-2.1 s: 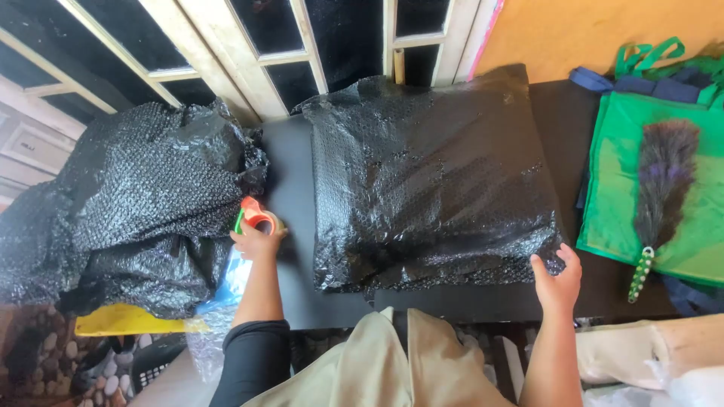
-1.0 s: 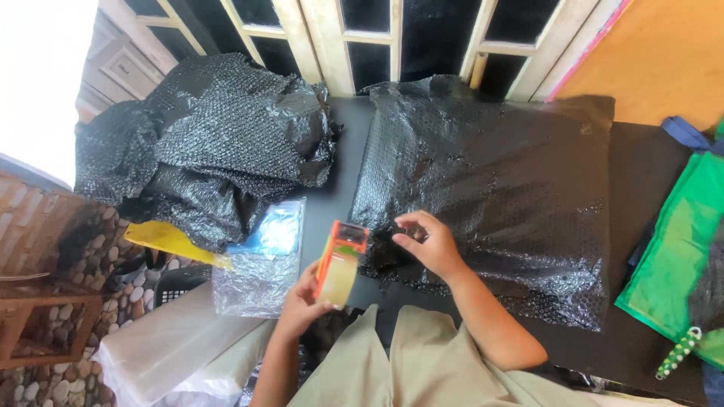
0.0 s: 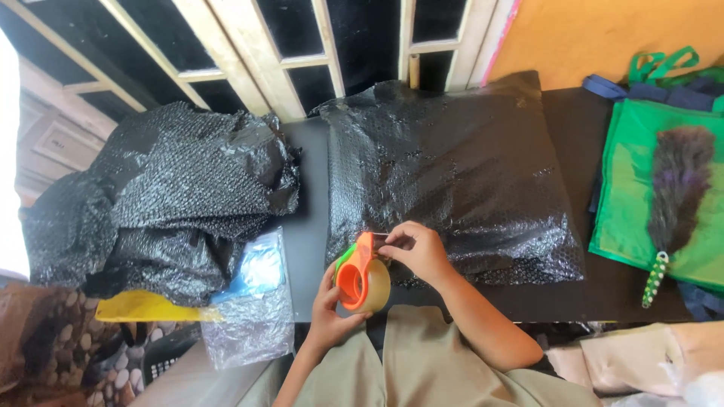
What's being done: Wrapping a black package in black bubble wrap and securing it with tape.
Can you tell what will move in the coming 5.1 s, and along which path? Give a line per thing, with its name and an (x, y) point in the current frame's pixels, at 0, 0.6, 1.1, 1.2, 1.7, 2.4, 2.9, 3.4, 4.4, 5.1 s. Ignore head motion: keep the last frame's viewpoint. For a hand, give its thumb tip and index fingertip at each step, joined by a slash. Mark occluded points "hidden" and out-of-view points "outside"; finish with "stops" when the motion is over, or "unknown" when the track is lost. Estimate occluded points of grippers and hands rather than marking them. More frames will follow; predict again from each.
orange tape dispenser with tape roll: (362, 277) (357, 287) (357, 293) (360, 294) (381, 291) (400, 285) (400, 285) (396, 288) (346, 268) (269, 279)
strip of clear tape: hidden hidden hidden hidden hidden hidden hidden (463, 271) (432, 291) (416, 155)
left hand: (370, 310)/(360, 291) (350, 324)/(346, 305) (347, 328)/(339, 313) (344, 325)/(331, 314) (369, 309)/(354, 306) (396, 297)/(400, 280) (408, 308)/(391, 308) (398, 309)/(379, 310) (347, 297)/(333, 285) (310, 240)/(303, 232)
right hand: (381, 250)/(387, 244) (381, 264)/(380, 255) (383, 267)/(383, 276) (386, 269)/(387, 279) (422, 270)/(426, 279) (449, 258)/(449, 268) (440, 269)/(450, 266) (472, 258)/(486, 258) (440, 276)/(449, 280) (409, 193)/(419, 158)

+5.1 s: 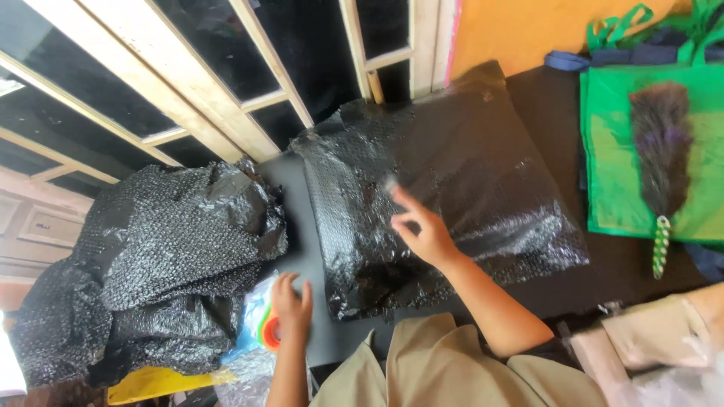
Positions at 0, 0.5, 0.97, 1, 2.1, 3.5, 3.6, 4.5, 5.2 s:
strip of clear tape: (390, 184) (348, 185) (355, 187) (355, 187) (357, 179) (352, 169) (352, 168) (355, 181) (354, 184)
left hand: (306, 282)/(298, 276) (354, 212)/(338, 186) (342, 199)/(339, 191) (340, 198)/(337, 190) (360, 206)/(332, 188) (362, 207)/(364, 191) (354, 206)/(362, 196) (364, 203)/(361, 200) (362, 204)/(360, 200)
right hand: (392, 223)/(393, 187) (376, 207)/(356, 182) (375, 190)/(370, 173) (374, 189)/(371, 173) (366, 197)/(365, 166) (356, 199)/(354, 163) (360, 196)/(355, 162) (346, 184)/(361, 178) (348, 171)/(363, 179)

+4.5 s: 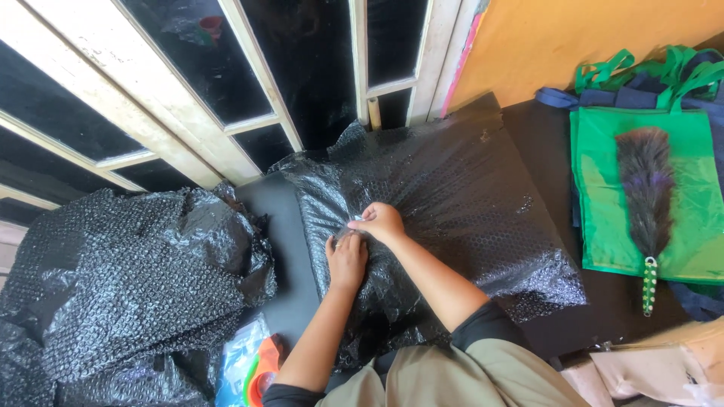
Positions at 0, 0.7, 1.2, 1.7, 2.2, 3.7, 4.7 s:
package in black bubble wrap: (428, 226) (426, 223) (427, 224) (427, 225) (428, 222) (428, 222) (447, 234)
left hand: (363, 243)/(360, 240) (362, 244)/(360, 241) (363, 244)/(360, 241) (362, 245)/(359, 242) (348, 227)/(322, 218) (387, 359)/(372, 340) (391, 330)/(394, 333)
right hand: (348, 226)/(363, 218) (350, 211)/(363, 218) (362, 228)/(366, 219) (358, 232)/(352, 225) (354, 256)/(351, 223) (464, 326)/(455, 317) (533, 319)/(522, 306)

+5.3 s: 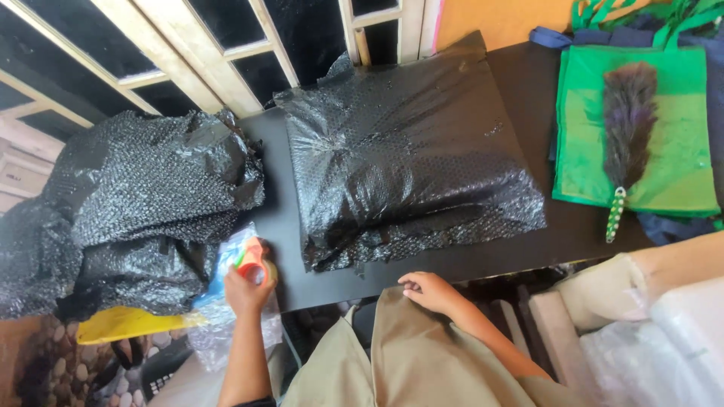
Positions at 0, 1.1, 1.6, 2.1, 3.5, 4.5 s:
orange tape dispenser with tape roll: (255, 267) (374, 276) (396, 267) (391, 277) (424, 293) (423, 290)
strip of clear tape: hidden hidden hidden hidden (464, 282) (545, 270)
left hand: (273, 280)/(232, 263) (390, 315)/(357, 254) (414, 289)/(407, 287) (412, 309)/(399, 307) (437, 329)/(414, 321) (447, 318)/(422, 320)
right hand: (407, 293)/(400, 282) (399, 256)/(403, 244) (426, 239)/(433, 243) (423, 251)/(432, 256) (461, 272)/(473, 281) (541, 264)/(550, 264)

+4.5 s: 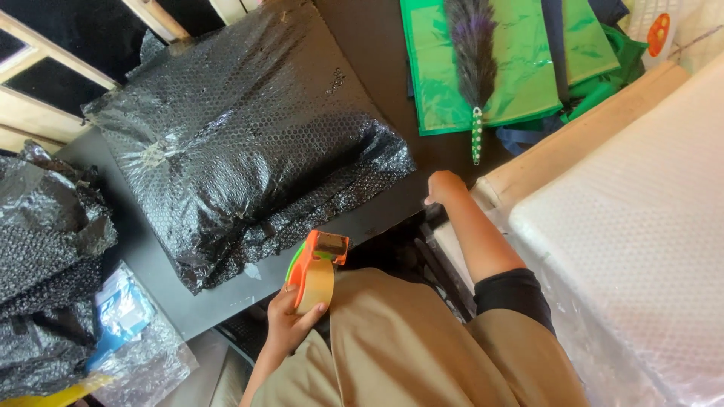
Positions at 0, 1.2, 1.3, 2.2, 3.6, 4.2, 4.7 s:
orange tape dispenser with tape roll: (313, 272) (267, 296) (264, 300) (281, 295) (305, 304) (336, 292) (343, 283)
strip of clear tape: (431, 208) (448, 195) stops
strip of clear tape: hidden hidden hidden (292, 283) (364, 258) (406, 218) (410, 214)
left hand: (323, 302)/(301, 312) (283, 329)/(262, 330) (281, 331)/(268, 327) (299, 327)/(269, 330) (314, 343)/(301, 334) (344, 326)/(328, 325) (355, 311)/(338, 319)
right hand: (425, 203)/(434, 200) (283, 273)/(290, 271) (283, 275)/(290, 277) (300, 274)/(313, 276) (370, 254)/(374, 249) (407, 213)/(408, 210) (407, 212)/(422, 196)

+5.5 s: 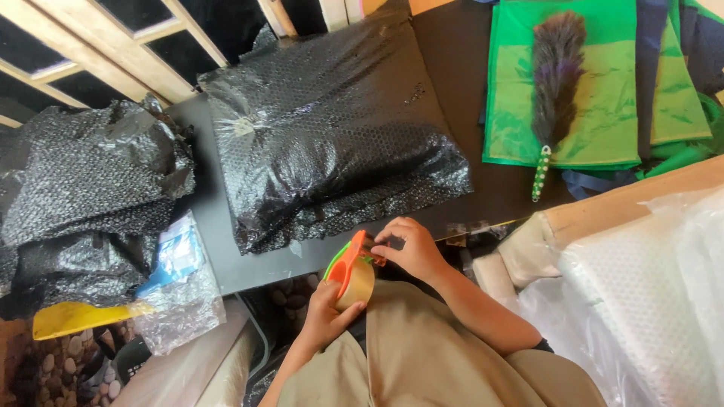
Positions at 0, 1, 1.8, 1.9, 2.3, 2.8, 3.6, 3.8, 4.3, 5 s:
orange tape dispenser with tape roll: (351, 274) (299, 282) (337, 278) (342, 276) (349, 276) (343, 282) (356, 279) (363, 276) (364, 270) (321, 269)
strip of clear tape: hidden (312, 262) (383, 240) (380, 240) (380, 261) (408, 260) (437, 243) stops
left hand: (363, 302)/(340, 305) (307, 314)/(288, 309) (331, 305)/(317, 305) (337, 303)/(316, 305) (347, 308)/(339, 302) (346, 315)/(338, 308) (356, 304)/(334, 308) (363, 299)/(343, 305) (367, 296)/(344, 300) (329, 297)/(308, 300)
right hand: (372, 250)/(377, 243) (308, 275)/(321, 272) (386, 225)/(394, 226) (385, 224)/(394, 226) (368, 252)/(380, 252) (416, 256)/(421, 252) (432, 235)/(433, 234) (431, 234)/(434, 234) (427, 207)/(428, 207) (346, 248)/(349, 252)

